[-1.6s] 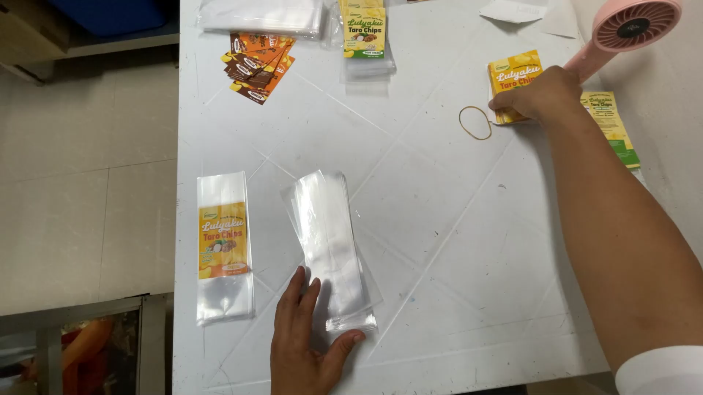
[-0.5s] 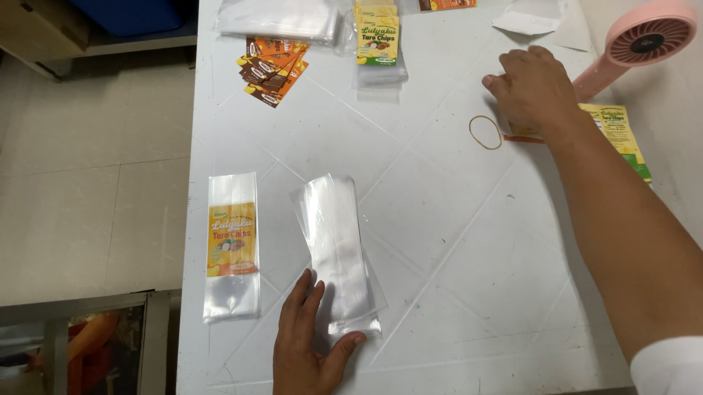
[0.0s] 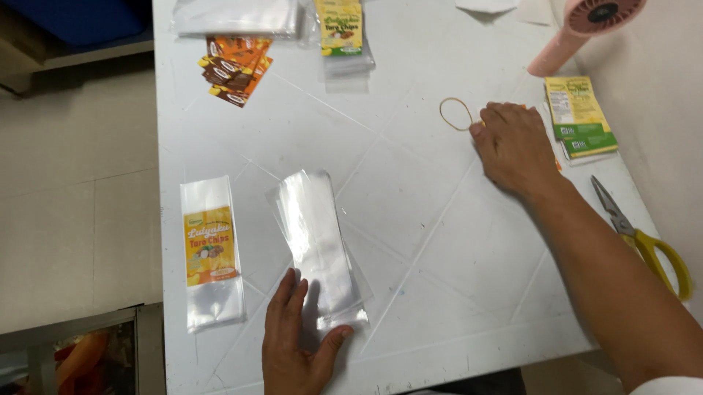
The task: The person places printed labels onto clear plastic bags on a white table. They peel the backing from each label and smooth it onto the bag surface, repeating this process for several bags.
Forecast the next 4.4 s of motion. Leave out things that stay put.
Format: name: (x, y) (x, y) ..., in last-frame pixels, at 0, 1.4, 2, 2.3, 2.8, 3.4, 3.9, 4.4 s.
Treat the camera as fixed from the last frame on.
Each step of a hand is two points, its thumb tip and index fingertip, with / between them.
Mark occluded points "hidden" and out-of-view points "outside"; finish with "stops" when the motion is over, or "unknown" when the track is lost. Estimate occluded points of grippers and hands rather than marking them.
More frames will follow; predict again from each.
stack of yellow taro chips labels: (529, 143) (549, 200) stops
yellow taro chips label: hidden (553, 234) (491, 267) (482, 280) (435, 321) (441, 314) (440, 310) (437, 300)
left hand: (347, 328)/(303, 282) (427, 322)/(429, 304) (443, 348)/(422, 316) (457, 350)/(426, 304) (452, 302)/(437, 310) (469, 303)/(444, 325) (466, 299)/(440, 321) (461, 294)/(435, 315)
right hand: (478, 125)/(486, 134) (562, 238)/(559, 215) (500, 275)/(510, 267) (490, 289)/(498, 279) (471, 306)/(472, 288) (474, 298)/(497, 286) (476, 298)/(497, 290) (474, 297)/(497, 293)

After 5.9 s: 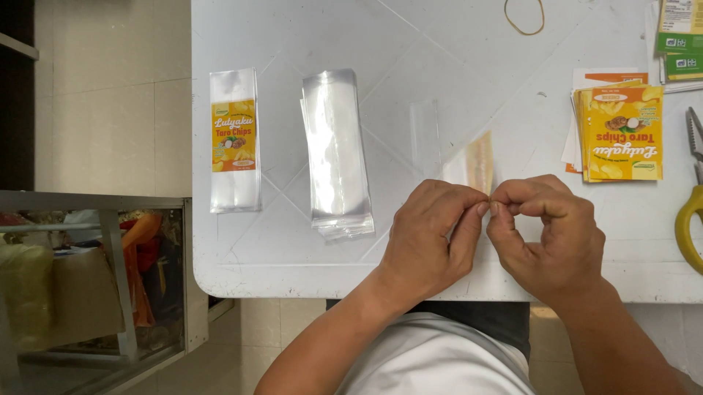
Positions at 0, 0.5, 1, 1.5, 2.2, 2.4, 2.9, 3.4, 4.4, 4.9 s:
yellow taro chips label: (472, 173) (467, 212) (473, 225) (448, 174) stops
left hand: (477, 205)/(485, 207) (454, 207)/(456, 214) (468, 216)/(422, 151) (428, 177)/(419, 111) (428, 188)/(431, 181) (430, 184)/(434, 177) (431, 192)/(434, 180) stops
right hand: (498, 208)/(519, 225) (501, 203)/(509, 198) (476, 231)/(464, 218) (460, 183)/(476, 188) (465, 193)/(481, 196) (465, 192)/(482, 197) (464, 192)/(482, 194) (464, 191)/(482, 195) (463, 192)/(481, 196) (446, 154)/(486, 147)

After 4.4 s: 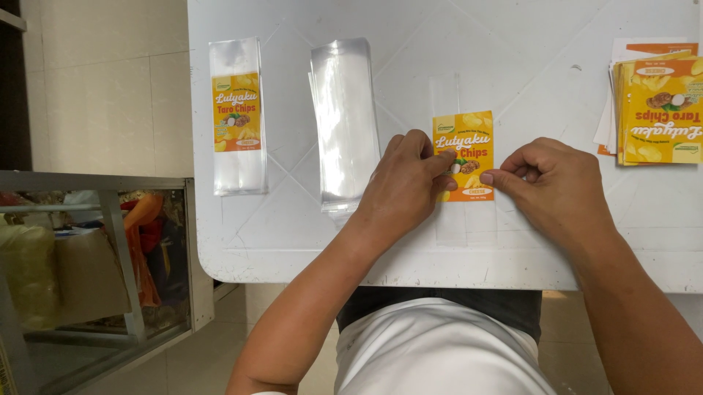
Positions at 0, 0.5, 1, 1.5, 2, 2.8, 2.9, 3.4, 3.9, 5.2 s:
stack of clear plastic bags: (345, 127) (345, 127) (345, 127) (345, 127) (345, 127) (345, 127) (345, 127) (340, 144) (365, 132) (401, 106)
yellow taro chips label: (464, 157) (465, 157) (468, 160) (462, 156) (449, 166) (446, 220) (449, 184) (340, 53) outside (308, 67)
clear plastic bag: (464, 159) (464, 159) (464, 159) (463, 163) (448, 170) (445, 218) (444, 182) (331, 58) outside (308, 68)
white label backing paper: hidden hidden hidden (451, 187) (392, 186) outside stops
left hand: (450, 178)/(452, 157) (450, 178)/(452, 160) (416, 165)/(431, 124) (430, 202)/(407, 130) (364, 197)/(363, 189) (329, 162)/(326, 137) (356, 232)/(347, 191) (360, 238)/(349, 203) (416, 211)/(354, 152) (420, 192)/(407, 141)
right hand: (484, 176)/(504, 181) (467, 136)/(512, 128) (486, 131)/(475, 125) (476, 144)/(474, 126) (434, 220)/(435, 176) (465, 280)/(449, 255) (499, 246)/(487, 212) (382, 87)/(364, 55) (541, 9)/outside (411, 214)/(422, 139)

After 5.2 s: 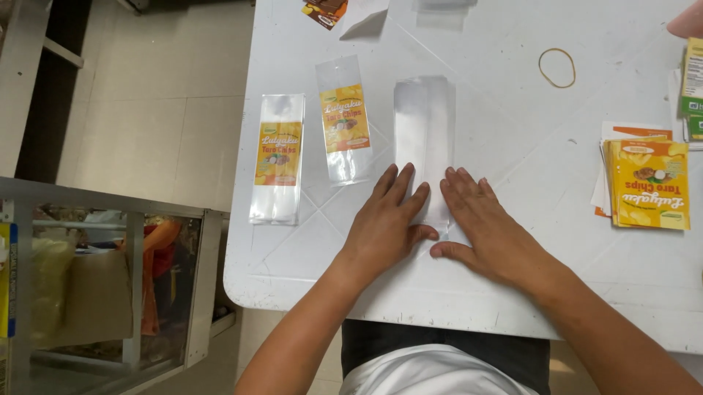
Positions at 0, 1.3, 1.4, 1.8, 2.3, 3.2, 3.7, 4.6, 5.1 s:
stack of clear plastic bags: (424, 156) (427, 137) stops
yellow taro chips label: (650, 184) (668, 181) (673, 181) (691, 175) (553, 265) (503, 242) (503, 240) (506, 236) (507, 235)
left hand: (437, 230)/(427, 185) (523, 293)/(512, 271) (527, 294)/(513, 272) (537, 295)/(511, 270) (517, 247)/(528, 220) (528, 254)/(494, 255) (526, 251)/(492, 250) (522, 240)/(492, 247) (523, 240)/(489, 248)
right hand: (428, 250)/(440, 185) (681, 193)/outside (687, 193)/outside outside (561, 258)/(567, 226) (533, 262)/(554, 249) (536, 257)/(562, 249) (535, 249)/(558, 245) (535, 248)/(573, 240)

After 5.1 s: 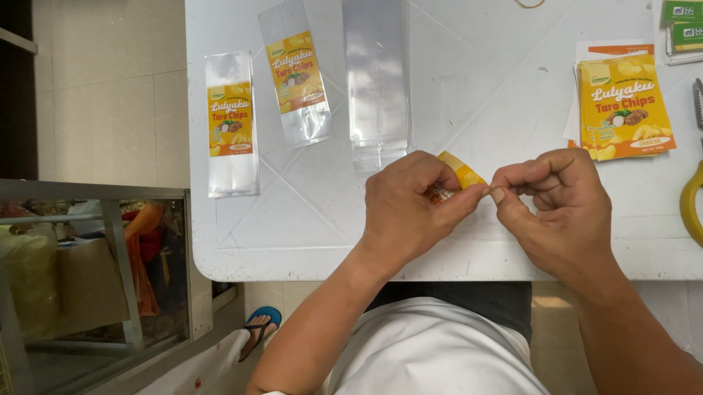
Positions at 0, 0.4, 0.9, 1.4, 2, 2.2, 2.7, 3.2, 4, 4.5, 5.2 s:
yellow taro chips label: (457, 181) (478, 156) (496, 168) (493, 151) (479, 206) (493, 197) (480, 172) (471, 154) stops
left hand: (479, 185)/(444, 197) (480, 181)/(468, 173) (487, 190)/(491, 191) (481, 186)/(487, 191) (458, 176)/(463, 181) (489, 194)/(502, 195) (463, 171)/(457, 114) (459, 166)/(446, 171) (458, 171)/(451, 170) (458, 172)/(454, 169) (455, 174)/(460, 154)
right hand: (496, 193)/(533, 179) (522, 183)/(569, 169) (509, 192)/(554, 184) (512, 188)/(542, 190) (487, 218)/(462, 199) (494, 217)/(483, 209) (493, 179)/(501, 190) (487, 167)/(506, 175) (496, 165)/(509, 169) stops

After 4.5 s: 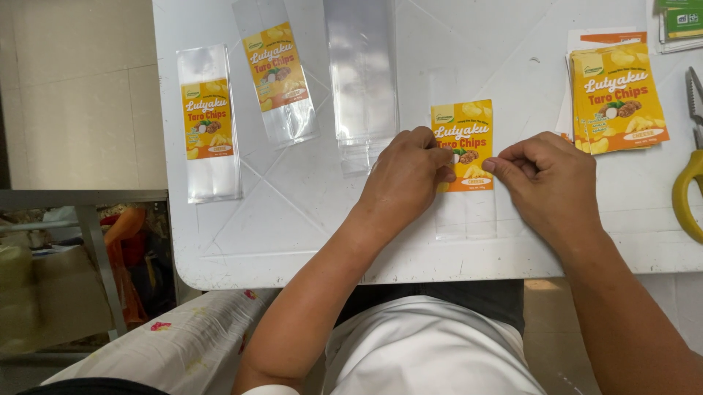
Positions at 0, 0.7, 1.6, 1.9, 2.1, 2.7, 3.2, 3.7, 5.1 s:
yellow taro chips label: (462, 146) (462, 147) (462, 147) (462, 147) (461, 147) (462, 148) (465, 150) (462, 138) (274, 79)
clear plastic bag: (462, 153) (462, 153) (462, 153) (462, 153) (462, 153) (462, 153) (462, 153) (466, 157) (259, 84)
white label backing paper: hidden hidden hidden hidden hidden hidden hidden (453, 169) (131, 145)
left hand: (449, 168)/(445, 165) (447, 171)/(451, 150) (448, 170)/(452, 150) (447, 170)/(452, 151) (447, 170)/(452, 150) (449, 169)/(452, 151) (417, 151)/(424, 112) (438, 174)/(413, 95) (131, 207)/(115, 184)
right hand: (487, 160)/(501, 162) (487, 161)/(501, 166) (487, 162)/(501, 164) (495, 154)/(503, 153) (498, 136)/(506, 132) (487, 91)/(516, 92) (488, 112)/(477, 108) (464, 127)/(477, 105) (275, 134)/(277, 101)

